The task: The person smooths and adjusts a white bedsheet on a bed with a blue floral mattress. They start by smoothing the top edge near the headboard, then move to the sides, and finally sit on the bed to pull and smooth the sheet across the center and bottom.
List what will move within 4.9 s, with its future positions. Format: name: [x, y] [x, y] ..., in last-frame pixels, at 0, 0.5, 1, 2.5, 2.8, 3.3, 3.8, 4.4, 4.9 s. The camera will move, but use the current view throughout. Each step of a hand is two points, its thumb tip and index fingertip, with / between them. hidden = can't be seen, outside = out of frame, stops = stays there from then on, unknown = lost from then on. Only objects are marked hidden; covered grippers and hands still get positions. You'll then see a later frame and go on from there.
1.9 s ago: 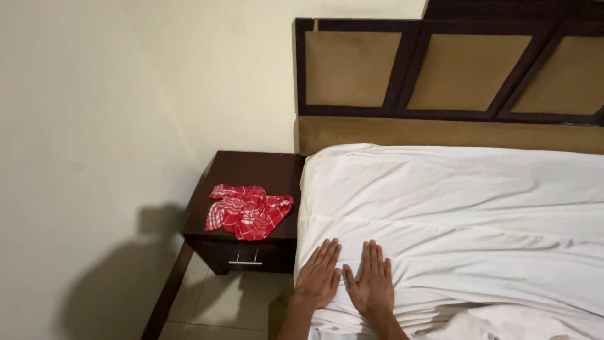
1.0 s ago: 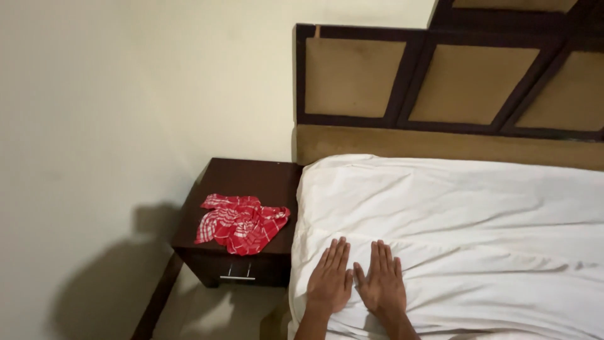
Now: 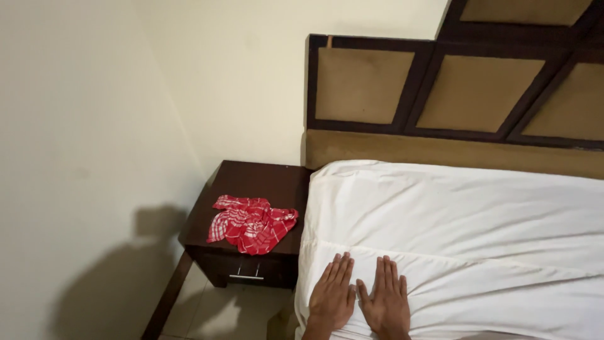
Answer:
white bedsheet: [462, 283] [460, 287] outside outside outside outside outside outside outside
left hand: [354, 288]/[349, 260] [356, 292]/[350, 263] [314, 224]/[307, 200] outside unknown
right hand: [359, 282]/[383, 258] [360, 287]/[385, 262] [351, 231]/[372, 209] unknown

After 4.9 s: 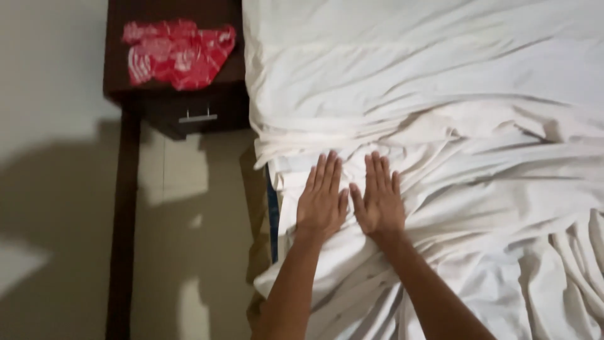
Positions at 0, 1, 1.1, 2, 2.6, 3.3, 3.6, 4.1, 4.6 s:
white bedsheet: [453, 156] [481, 153] [484, 154] [489, 157] [482, 155] [461, 141] [447, 138] [468, 139] [474, 138]
left hand: [346, 190]/[337, 159] [347, 206]/[334, 175] [347, 207]/[334, 177] [349, 236]/[337, 206] [341, 245]/[329, 215] [330, 201]/[316, 171] [329, 201]/[318, 171] [330, 211]/[318, 179] [325, 215]/[316, 183]
right hand: [355, 184]/[373, 154] [356, 204]/[373, 170] [357, 206]/[374, 173] [358, 233]/[374, 201] [351, 240]/[366, 209] [341, 189]/[362, 163] [340, 192]/[362, 164] [344, 203]/[367, 176] [341, 209]/[368, 184]

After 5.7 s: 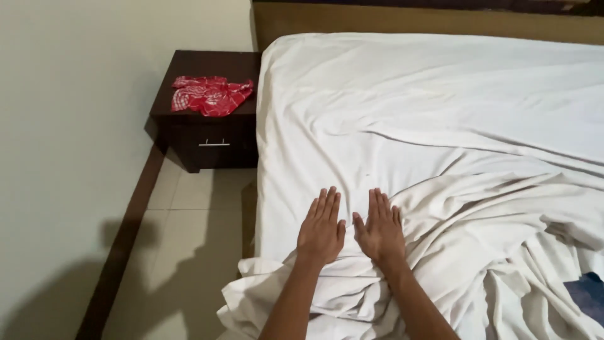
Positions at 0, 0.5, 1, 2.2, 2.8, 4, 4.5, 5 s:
white bedsheet: [444, 179] [450, 189] [446, 190] [443, 183] [450, 190] [495, 181] stops
left hand: [343, 221]/[335, 193] [338, 235]/[334, 207] [337, 238]/[333, 209] [320, 234]/[309, 207] [324, 248]/[310, 219] unknown
right hand: [355, 218]/[374, 195] [352, 234]/[377, 210] [351, 236]/[376, 214] [334, 230]/[355, 203] [333, 240]/[357, 211] unknown

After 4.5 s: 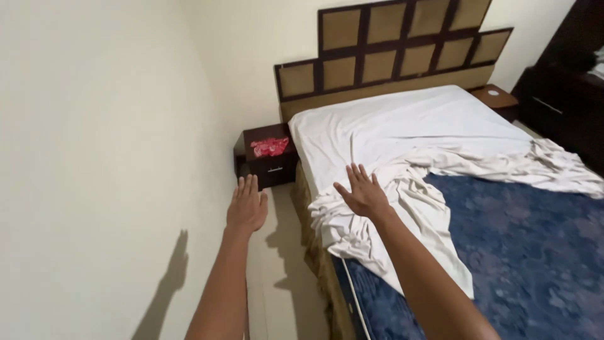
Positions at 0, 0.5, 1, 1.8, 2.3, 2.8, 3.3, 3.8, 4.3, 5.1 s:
left hand: [264, 193]/[252, 176] [268, 218]/[253, 199] [334, 255]/[310, 234] [495, 260]/[460, 235] outside/[579, 193] outside/[593, 167] outside/[586, 160] [580, 161]/[555, 148] [521, 152]/[501, 141] [464, 152]/[447, 146]
right hand: [335, 189]/[350, 168] [344, 211]/[355, 186] [417, 245]/[417, 211] outside outside outside outside outside [588, 140]/[582, 125] [516, 134]/[513, 123]

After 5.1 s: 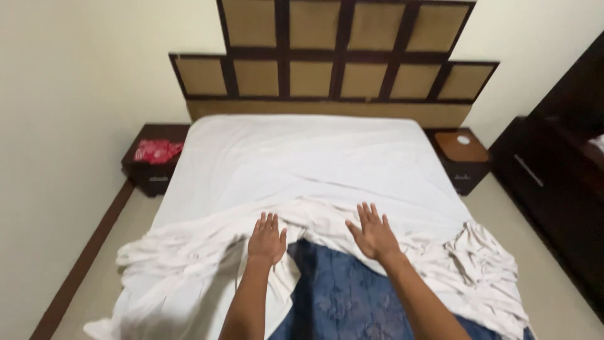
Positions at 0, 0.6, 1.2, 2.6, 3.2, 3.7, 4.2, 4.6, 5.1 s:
left hand: [286, 229]/[275, 214] [300, 217]/[288, 202] [310, 224]/[295, 208] [306, 217]/[300, 205] [310, 209]/[305, 195] [308, 219]/[303, 206] [306, 225]/[302, 212] [307, 226]/[303, 214] [306, 234]/[301, 219]
right hand: [348, 222]/[361, 202] [346, 216]/[357, 197] [348, 214]/[353, 193] [326, 218]/[336, 204] [317, 212]/[324, 198] [318, 219]/[322, 206] [317, 224]/[322, 211] [317, 225]/[322, 211] [316, 231]/[321, 217]

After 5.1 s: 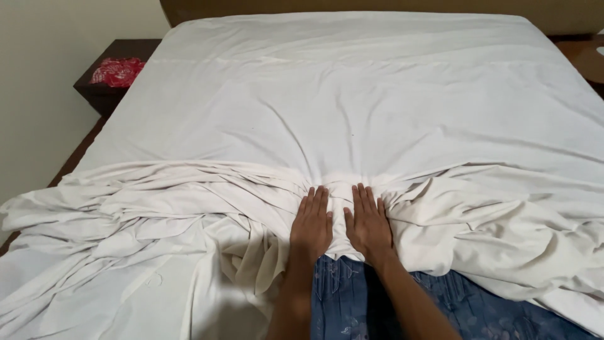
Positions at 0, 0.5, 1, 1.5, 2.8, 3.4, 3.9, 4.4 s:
white bedsheet: [326, 161] [325, 178] [327, 176] [328, 177] [324, 171] [337, 198] [335, 193] [332, 204]
left hand: [330, 213]/[324, 189] [330, 236]/[325, 210] [332, 239]/[326, 212] [330, 241]/[324, 214] [331, 226]/[328, 203] [321, 268]/[328, 242] [321, 287]/[326, 259] [325, 308]/[325, 280]
right hand: [346, 210]/[356, 187] [346, 232]/[357, 206] [347, 235]/[358, 210] [345, 239]/[357, 213] [348, 227]/[356, 207] [354, 268]/[357, 244] [353, 279]/[356, 257] [359, 303]/[361, 275]

